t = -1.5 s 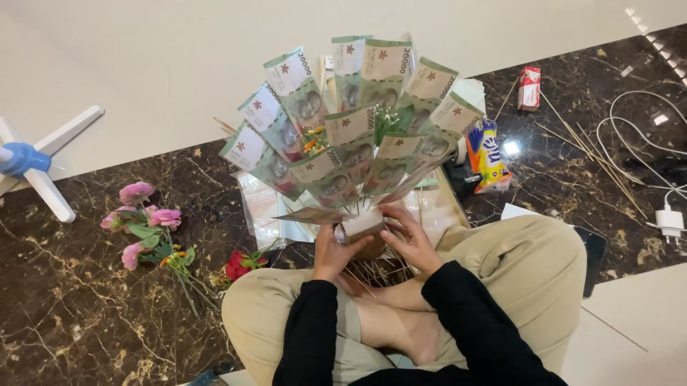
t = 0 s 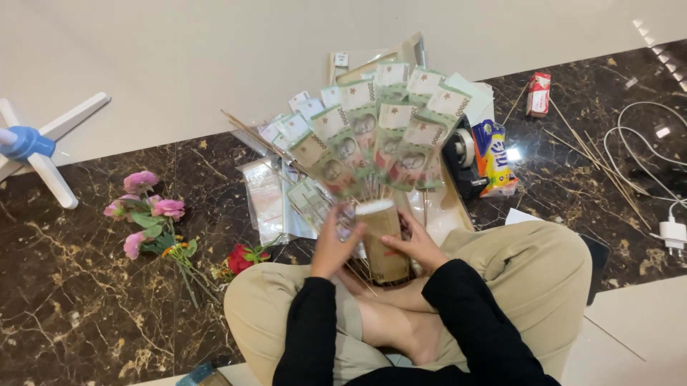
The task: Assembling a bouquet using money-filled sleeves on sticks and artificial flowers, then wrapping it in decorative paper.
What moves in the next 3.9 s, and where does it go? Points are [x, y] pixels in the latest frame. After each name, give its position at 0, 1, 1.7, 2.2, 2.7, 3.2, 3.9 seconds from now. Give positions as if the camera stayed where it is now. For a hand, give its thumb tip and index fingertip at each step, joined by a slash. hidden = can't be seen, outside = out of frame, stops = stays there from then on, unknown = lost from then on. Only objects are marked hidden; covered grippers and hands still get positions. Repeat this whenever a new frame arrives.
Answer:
money bouquet with brown-wrapped base: [372, 172] [377, 184] [378, 185] [378, 185] [379, 183] [391, 150] [391, 150]
orange and yellow daisy sprig: [177, 254] [196, 223] [391, 203] [418, 200] [433, 195] [447, 186] [427, 192]
left hand: [366, 221]/[344, 202] [214, 255]/[213, 254] [381, 248]/[379, 244] [381, 227]/[363, 209] [392, 225]/[373, 215] [395, 229]/[362, 198] [398, 231]/[369, 193]
right hand: [380, 245]/[391, 209] [382, 236]/[401, 213] [389, 237]/[385, 232] [398, 228]/[400, 224] [414, 214]/[413, 212] [415, 196]/[416, 194] [403, 209]/[404, 204]

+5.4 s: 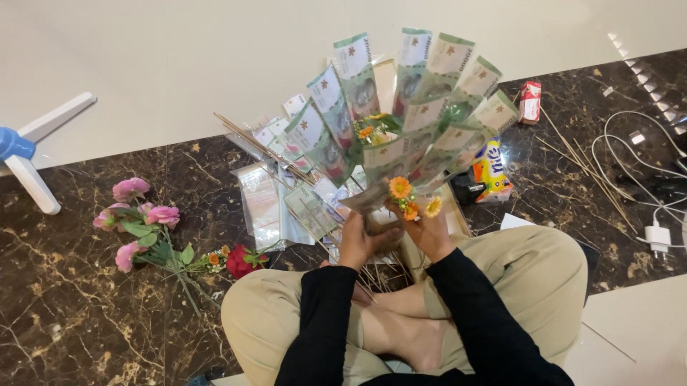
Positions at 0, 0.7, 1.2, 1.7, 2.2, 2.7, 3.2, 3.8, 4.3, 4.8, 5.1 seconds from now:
money bouquet with brown-wrapped base: [392, 152] [385, 152] [387, 153] [389, 155] [390, 156] [391, 157] [385, 160] [378, 189] stops
orange and yellow daisy sprig: [410, 200] [422, 207] [415, 199] [414, 193] [408, 189] [405, 192] [374, 170] [360, 169] stops
orange daisy sprig with white buds: [213, 259] [213, 259] [213, 259] [213, 259] [213, 259] [213, 259] [213, 259] [213, 259] [214, 247] [357, 230] [367, 228]
left hand: [399, 234]/[375, 205] [398, 231]/[371, 199] [396, 233]/[372, 203] [399, 236]/[374, 203] [398, 236]/[375, 206] [393, 236]/[373, 205] [393, 233]/[362, 201] [222, 250]/[218, 238] [204, 254]/[203, 259] [344, 213]/[352, 208] [354, 216]/[361, 214]
right hand: [393, 208]/[396, 200] [406, 218]/[405, 208] [389, 206]/[391, 207] [396, 205]/[400, 206] [394, 208]/[397, 210] [391, 211]/[395, 214] [401, 236]/[426, 197] [389, 238]/[403, 220] [392, 241]/[404, 225] [385, 248]/[373, 242] [384, 259]/[381, 249]

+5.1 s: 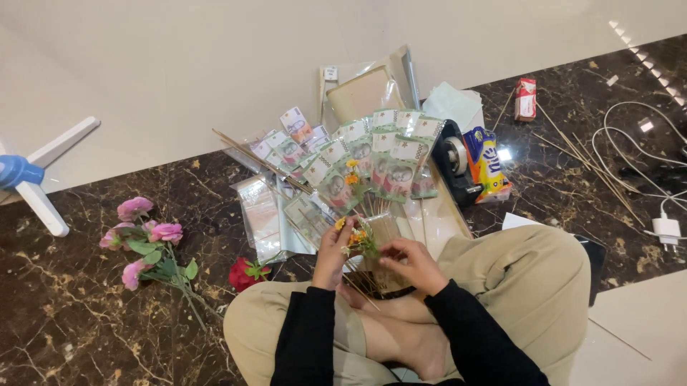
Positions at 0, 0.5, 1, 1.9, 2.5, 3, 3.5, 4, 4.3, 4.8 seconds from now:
money bouquet with brown-wrapped base: [375, 193] [374, 195] [375, 189] [392, 174] stops
orange and yellow daisy sprig: [353, 176] [351, 177] [359, 182] [386, 212] stops
orange daisy sprig with white buds: [355, 237] [412, 191] [437, 188] [428, 199] [424, 200] [432, 203] [427, 205] [421, 211] [418, 214] [421, 207]
left hand: [349, 221]/[358, 218] [374, 223]/[348, 220] [386, 233]/[361, 219] [392, 251]/[364, 225] [392, 251]/[367, 226] [393, 251]/[367, 229] [392, 252]/[366, 227] [393, 253]/[369, 230] [394, 255]/[369, 234] [393, 252]/[369, 226]
right hand: [381, 262]/[379, 252] [419, 223]/[410, 220] [418, 220]/[412, 216] [409, 227]/[412, 231] [407, 226]/[412, 234] [416, 228]/[414, 227] [419, 230]/[413, 222] [411, 228]/[414, 236] [404, 233]/[423, 248] [406, 236]/[414, 237]

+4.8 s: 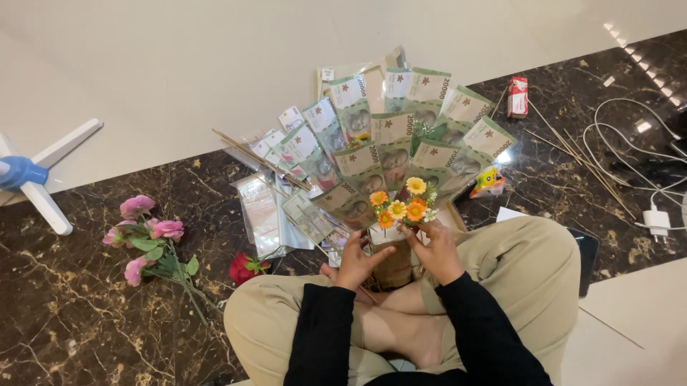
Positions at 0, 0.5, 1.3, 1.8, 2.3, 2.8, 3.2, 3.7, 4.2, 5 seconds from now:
money bouquet with brown-wrapped base: [392, 172] [389, 170] [383, 167] [395, 179] [391, 193] [390, 196] [395, 195] [391, 198] [394, 186] [391, 160]
orange and yellow daisy sprig: [385, 210] [383, 208] [377, 203] [384, 178] [376, 175] [381, 172] [386, 172] [382, 175] [386, 180] [384, 203]
orange daisy sprig with white buds: [418, 202] [417, 203] [410, 196] [409, 174] [399, 174] [402, 173] [408, 172] [399, 193] hidden hidden
red artificial rose: [245, 269] [245, 269] [245, 269] [245, 269] [277, 279] [308, 288] [334, 296] [420, 167] [427, 170] [423, 200]
left hand: [391, 247]/[367, 222] [386, 248]/[363, 221] [390, 243]/[365, 220] [289, 235]/[283, 218] [268, 279]/[270, 271] [252, 257]/[251, 257] [352, 260]/[344, 264] [382, 231]/[356, 213] [403, 242]/[375, 216] [407, 245]/[377, 205]
right hand: [403, 231]/[411, 232] [401, 229]/[408, 232] [406, 247]/[421, 238] [390, 247]/[404, 221] [391, 245]/[410, 223] [407, 238]/[406, 235] [363, 262]/[358, 257] [408, 198]/[412, 195] [404, 195]/[409, 190] [407, 210]/[412, 205]

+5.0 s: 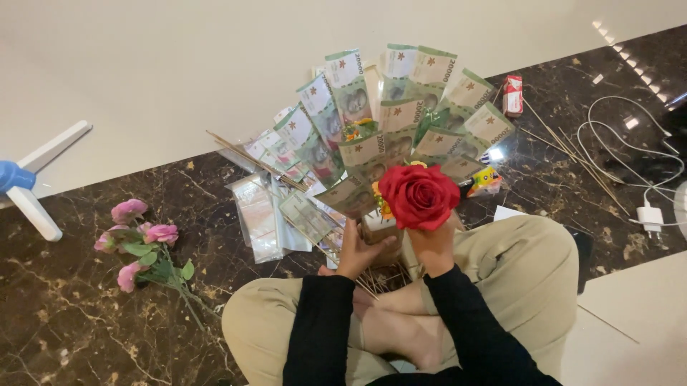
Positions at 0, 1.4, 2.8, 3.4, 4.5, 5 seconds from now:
money bouquet with brown-wrapped base: [386, 159] [386, 159] [381, 161] [379, 154] [340, 163] [350, 155]
orange and yellow daisy sprig: [380, 202] [378, 202] [368, 211] [366, 205] [292, 204] [305, 205]
orange daisy sprig with white buds: hidden hidden hidden hidden [332, 163] [360, 158]
red artificial rose: [419, 197] [413, 193] [403, 196] [401, 186] [297, 165] [320, 161]
left hand: [403, 244]/[373, 204] [400, 241]/[368, 202] [396, 241]/[374, 210] [390, 238]/[366, 211] [367, 226]/[334, 214] [394, 229]/[343, 210]
right hand: [403, 208]/[408, 203] [404, 208]/[407, 219] [392, 219]/[403, 226] [405, 217]/[406, 218] [423, 249]/[395, 243] [425, 254]/[399, 247]

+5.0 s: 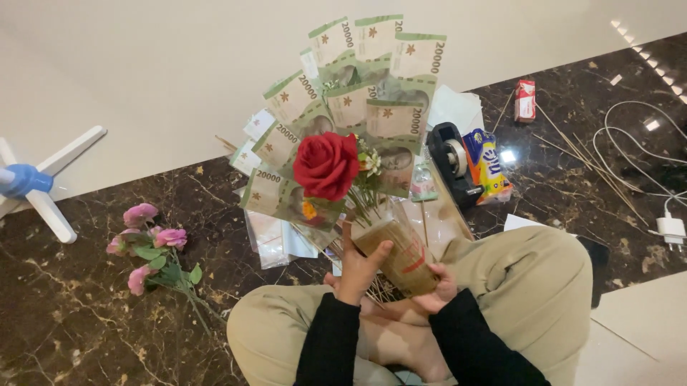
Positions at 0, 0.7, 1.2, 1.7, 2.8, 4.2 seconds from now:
money bouquet with brown-wrapped base: [356, 161] [357, 146] [352, 161] [351, 172] [364, 152] [353, 163]
orange and yellow daisy sprig: [311, 210] [319, 224] [312, 215] [302, 209] [312, 222] hidden
orange daisy sprig with white buds: [367, 163] [389, 178] [371, 165] [345, 161] [378, 176] [337, 189]
red artificial rose: [326, 166] [342, 181] [330, 167] [309, 164] [333, 178] [293, 196]
left hand: [401, 236]/[350, 216] [394, 248]/[351, 218] [403, 262]/[366, 227] [399, 264]/[373, 234] [409, 276]/[380, 233] [387, 265]/[367, 240]
right hand: [433, 260]/[406, 252] [426, 262]/[401, 248] [424, 258]/[404, 251] [452, 251]/[412, 246] [449, 248]/[409, 246] [462, 254]/[413, 238]

